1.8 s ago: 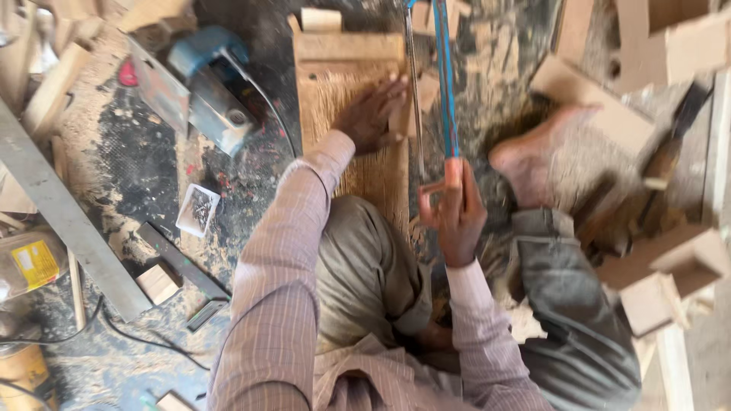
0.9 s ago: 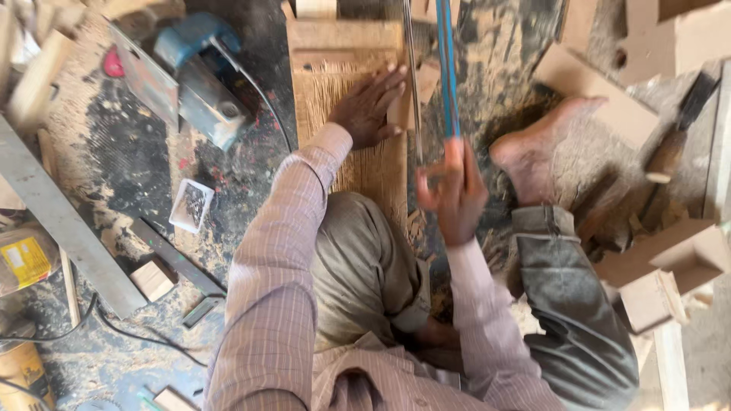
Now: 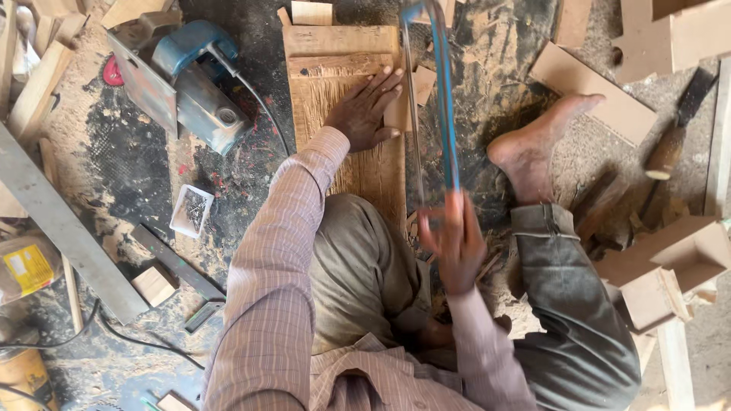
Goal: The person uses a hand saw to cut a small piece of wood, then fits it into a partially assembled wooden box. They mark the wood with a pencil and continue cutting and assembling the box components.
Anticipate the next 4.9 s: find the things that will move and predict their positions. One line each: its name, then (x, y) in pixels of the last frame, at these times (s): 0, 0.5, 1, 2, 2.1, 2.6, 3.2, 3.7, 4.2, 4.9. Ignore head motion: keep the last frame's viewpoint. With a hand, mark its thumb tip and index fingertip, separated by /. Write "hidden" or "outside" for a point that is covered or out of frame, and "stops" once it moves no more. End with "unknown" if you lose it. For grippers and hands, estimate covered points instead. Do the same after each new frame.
blue hacksaw with orange handle: (449, 135) (441, 99) (442, 77) (447, 86) (442, 73) (443, 86) (445, 80) (449, 114) (449, 156) (440, 81)
right hand: (456, 216)/(452, 191) (425, 176)/(436, 163) (451, 148)/(448, 127) (450, 161)/(450, 138) (449, 138)/(445, 119) (451, 154)/(450, 129) (453, 152)/(448, 131) (448, 187)/(451, 165) (456, 222)/(455, 197) (449, 153)/(455, 127)

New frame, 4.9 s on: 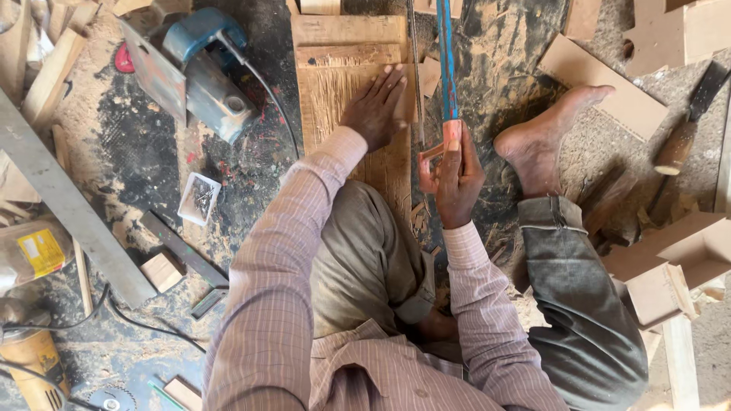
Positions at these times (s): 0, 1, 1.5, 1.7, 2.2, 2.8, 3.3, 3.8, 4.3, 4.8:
blue hacksaw with orange handle: (448, 72) (451, 120) (456, 152) (450, 85) (452, 114) (456, 115) (454, 152) (452, 151) (450, 117) (449, 91)
right hand: (455, 145)/(462, 120) (457, 200)/(464, 173) (460, 226)/(469, 197) (458, 161)/(465, 134) (456, 190)/(465, 161) (459, 190)/(470, 164) (458, 224)/(467, 197) (455, 224)/(465, 195) (452, 191)/(462, 164) (452, 159)/(462, 132)

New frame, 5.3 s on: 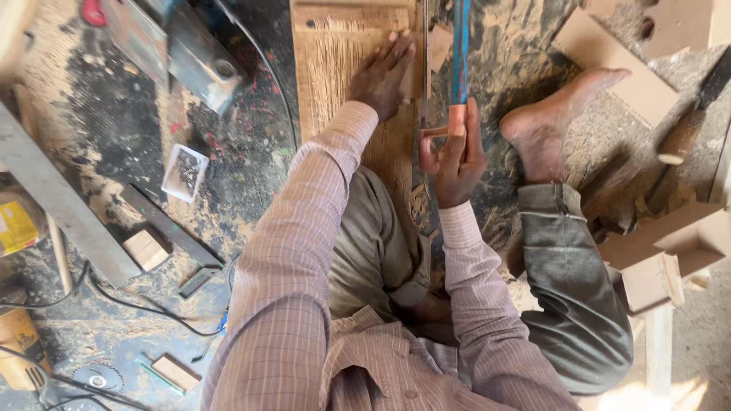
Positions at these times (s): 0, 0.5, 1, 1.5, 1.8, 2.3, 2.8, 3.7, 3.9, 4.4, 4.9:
blue hacksaw with orange handle: (460, 57) (461, 91) (457, 125) (459, 123) (459, 56) (459, 76) (458, 131) (455, 42) (456, 109) (454, 64) (447, 63)
right hand: (459, 133)/(469, 104) (460, 170)/(469, 140) (458, 203)/(466, 171) (458, 197)/(467, 168) (457, 132)/(466, 104) (458, 152)/(469, 122) (455, 207)/(463, 180) (457, 113)/(468, 84) (454, 186)/(468, 156) (454, 140)/(464, 110) (452, 123)/(463, 94)

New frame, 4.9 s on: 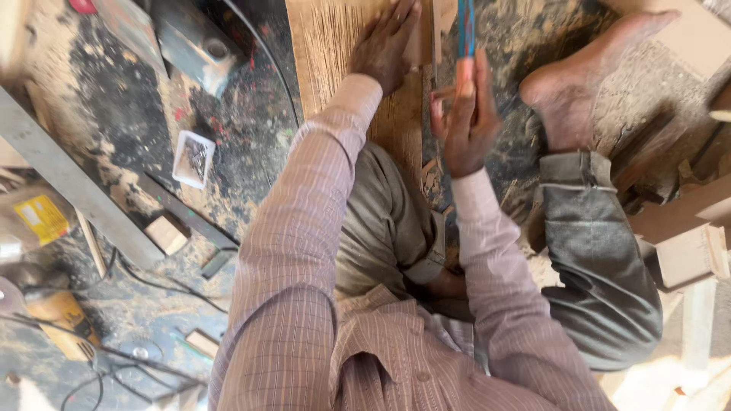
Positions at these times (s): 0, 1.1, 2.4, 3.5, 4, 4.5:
blue hacksaw with orange handle: (466, 19) (478, 20) (477, 103) (473, 8) (476, 55) (474, 95)
right hand: (472, 90)/(485, 56) (479, 107)/(490, 75) (480, 189)/(490, 159) (470, 94)/(487, 59) (475, 141)/(485, 109) (475, 183)/(487, 148)

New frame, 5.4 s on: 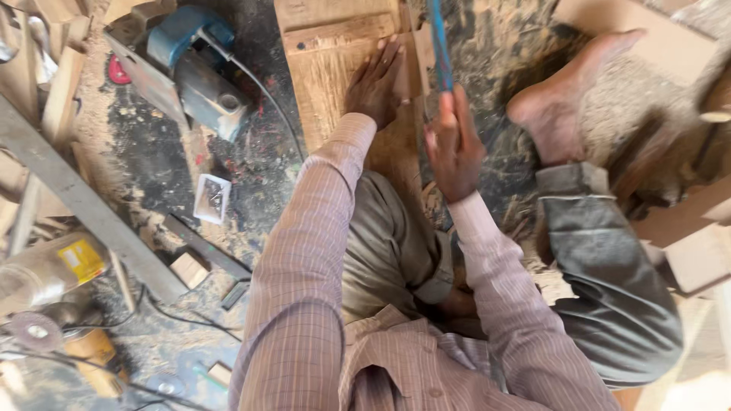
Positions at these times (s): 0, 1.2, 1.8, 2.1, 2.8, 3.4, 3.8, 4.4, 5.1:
blue hacksaw with orange handle: (440, 48) (446, 71) (453, 62) (439, 56) (439, 58) (440, 73) (447, 88) (447, 99) (444, 56)
right hand: (450, 123)/(461, 94) (457, 147)/(464, 115) (460, 130)/(470, 100) (449, 128)/(457, 97) (451, 125)/(461, 94) (451, 145)/(460, 115) (465, 162)/(466, 136) (454, 172)/(461, 146) (455, 123)/(461, 92)

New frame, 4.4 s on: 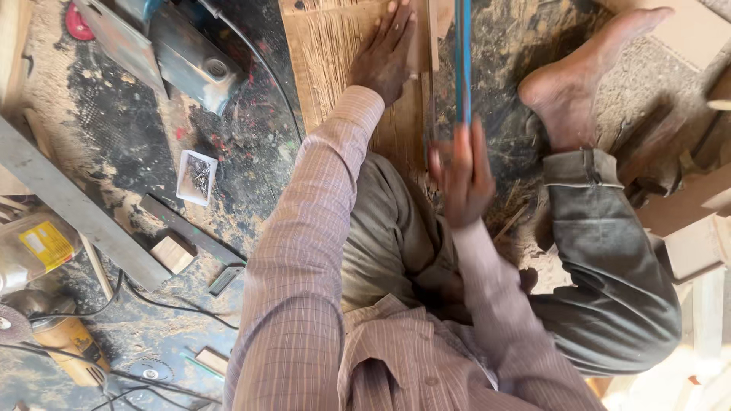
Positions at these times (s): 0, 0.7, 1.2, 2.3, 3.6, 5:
blue hacksaw with orange handle: (463, 71) (464, 20) (466, 46) (464, 30) (462, 58) (463, 27)
right hand: (465, 152)/(474, 124) (471, 98)/(479, 63) (469, 131)/(480, 98) (464, 117)/(479, 84) (460, 145)/(480, 108) (461, 110)/(482, 71)

